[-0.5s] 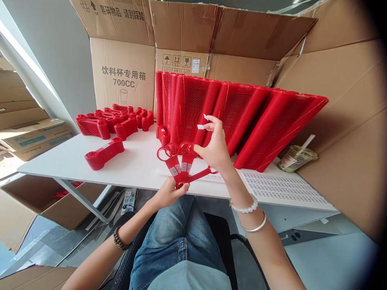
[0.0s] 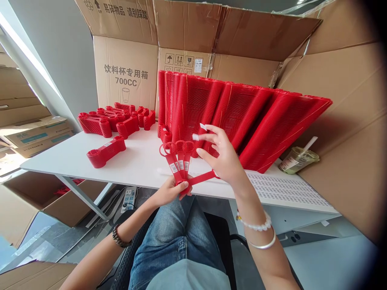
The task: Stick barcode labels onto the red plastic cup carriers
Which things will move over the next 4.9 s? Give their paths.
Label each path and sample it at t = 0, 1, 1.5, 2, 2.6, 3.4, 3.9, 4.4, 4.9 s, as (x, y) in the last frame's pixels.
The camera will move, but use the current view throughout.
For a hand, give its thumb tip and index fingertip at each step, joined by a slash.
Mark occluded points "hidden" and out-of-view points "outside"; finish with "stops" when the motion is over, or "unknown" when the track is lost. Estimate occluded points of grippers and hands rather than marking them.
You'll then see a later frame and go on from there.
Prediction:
small bunch of red cup carriers: (183, 168) (181, 166) (181, 166) (181, 165) (189, 174) (183, 166) (183, 166) (188, 169) (202, 197)
white barcode label: (196, 137) (198, 172) (198, 173) (200, 173) (199, 176) (192, 167) (193, 168) (195, 171) (206, 193)
white barcode label: (203, 126) (205, 155) (222, 144) (233, 147) (213, 144) (198, 173) (200, 173) (202, 177) (211, 200)
left hand: (190, 180)/(193, 185) (187, 175)/(194, 174) (186, 175)/(194, 176) (187, 177)/(195, 176) (199, 192)/(195, 201) (193, 178)/(192, 192) (194, 180)/(194, 195) (195, 182)/(194, 197) (205, 217)/(211, 223)
right hand: (197, 149)/(202, 128) (202, 168)/(209, 159) (207, 166)/(216, 151) (211, 163)/(228, 149) (211, 160)/(217, 147) (202, 166)/(203, 171) (203, 167)/(203, 161) (205, 168)/(213, 155) (228, 168)/(227, 163)

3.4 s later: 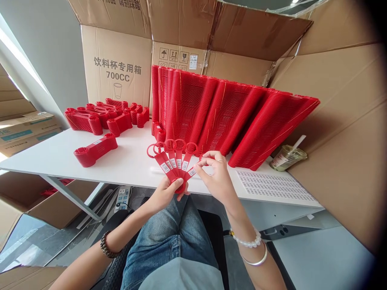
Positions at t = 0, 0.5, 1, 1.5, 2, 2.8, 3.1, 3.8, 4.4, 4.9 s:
small bunch of red cup carriers: (176, 164) (176, 164) (181, 167) (195, 195) (200, 218) (99, 138) (98, 138) hidden hidden hidden
thick stack of red cup carriers: (96, 151) (96, 151) (96, 151) (96, 151) (96, 151) (96, 151) (96, 151) (96, 151) (96, 151) (99, 140)
thin rubber band: hidden hidden hidden (184, 158) (184, 158) (184, 158) (184, 158) (181, 158) (178, 158) (174, 157)
white barcode label: (185, 165) (186, 166) (188, 169) (199, 191) hidden hidden hidden hidden hidden hidden
white barcode label: (192, 172) (193, 171) (196, 175) (204, 198) hidden hidden hidden hidden hidden hidden
left hand: (186, 177)/(185, 190) (187, 178)/(187, 193) (187, 180)/(187, 196) (197, 216)/(203, 221) (197, 247)/(203, 239) (99, 139)/(91, 139) (100, 142)/(88, 141) (103, 140)/(89, 141) (101, 139)/(90, 141) (123, 140)/(114, 131)
right hand: (195, 164)/(196, 169) (196, 165)/(197, 159) (198, 166)/(207, 153) (221, 165)/(220, 160) (209, 178)/(207, 196) (188, 172)/(189, 169) (186, 169)/(185, 168) (179, 162)/(182, 159) (177, 161)/(178, 157) (169, 157)/(171, 158)

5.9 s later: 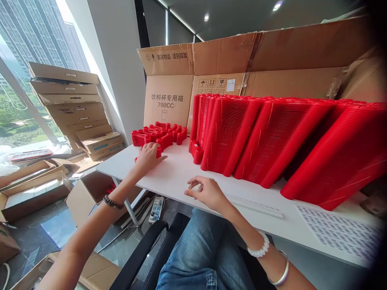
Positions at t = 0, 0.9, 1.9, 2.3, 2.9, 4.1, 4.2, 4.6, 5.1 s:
thick stack of red cup carriers: (151, 153) (155, 171) (157, 172) (171, 172) (184, 182) (195, 190) (195, 190) (197, 188) (199, 186)
thin rubber band: (195, 188) (171, 165) hidden hidden (195, 174) (208, 188) (209, 188) (211, 187) (212, 186)
left hand: (166, 159)/(162, 151) (153, 171)/(154, 169) (157, 171)/(157, 165) (175, 172)/(178, 165) (190, 165)/(199, 189) (179, 175)/(178, 201) (179, 174)/(178, 202) (183, 171)/(186, 199) (184, 171)/(189, 190)
right hand: (183, 194)/(186, 186) (167, 175)/(170, 162) (170, 182)/(168, 174) (188, 182)/(185, 174) (194, 174)/(190, 168) (215, 199)/(206, 172) (215, 200)/(207, 172) (216, 197)/(207, 171) (218, 190)/(211, 174)

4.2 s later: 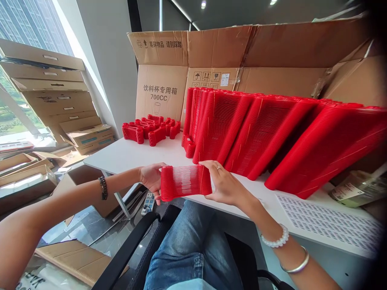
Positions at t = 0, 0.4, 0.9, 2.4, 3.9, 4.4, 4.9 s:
thick stack of red cup carriers: (186, 181) (188, 180) (189, 178) (170, 185) (169, 188) (166, 165) (179, 140)
left hand: (170, 166)/(169, 193) (174, 164)/(177, 191) (175, 163)/(180, 182) (162, 181)/(178, 193) (174, 176)/(177, 179) (170, 153)/(169, 160) (170, 140)/(171, 139)
right hand: (205, 191)/(198, 165) (205, 188)/(198, 163) (207, 181)/(201, 166) (176, 173)/(177, 157) (179, 201)/(176, 183) (175, 186)/(168, 170) (179, 155)/(189, 134)

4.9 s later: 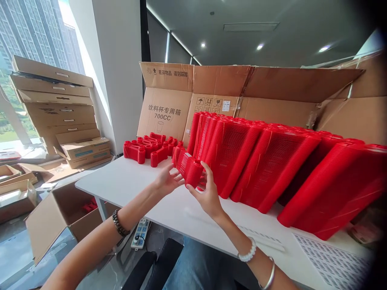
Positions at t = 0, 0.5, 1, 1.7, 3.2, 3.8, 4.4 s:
thick stack of red cup carriers: (187, 167) (187, 150) (192, 139) (189, 137) stops
left hand: (177, 165)/(178, 165) (178, 145)/(180, 143) (184, 136)/(186, 135) (169, 125)/(177, 126) (170, 127)/(167, 121) (169, 128)/(166, 119) (171, 129)/(170, 122)
right hand: (188, 184)/(199, 162) (188, 162)/(193, 140) (196, 151)/(196, 131) (186, 153)/(206, 133) (183, 152)/(191, 140) (181, 152)/(188, 142) (183, 151)/(187, 148)

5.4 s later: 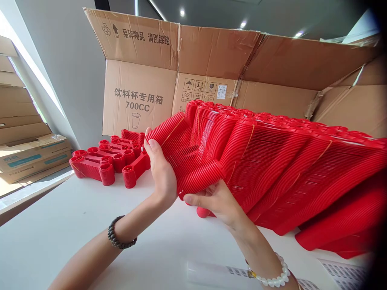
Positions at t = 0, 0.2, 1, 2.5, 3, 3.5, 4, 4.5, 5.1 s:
thick stack of red cup carriers: (184, 156) (186, 157) (189, 157) (221, 145) (220, 146) (219, 147) (198, 140) (193, 134) (193, 139)
thin rubber band: (172, 132) (174, 133) (178, 135) (212, 118) (213, 119) (201, 119) (165, 121) (159, 114) (168, 123)
left hand: (150, 138)/(156, 128) (153, 139)/(154, 127) (155, 139)/(154, 123) (202, 182)/(196, 123) (204, 175)/(195, 121) (215, 200)/(176, 113) (213, 193)/(150, 122) (207, 188)/(145, 118) (212, 181)/(148, 132)

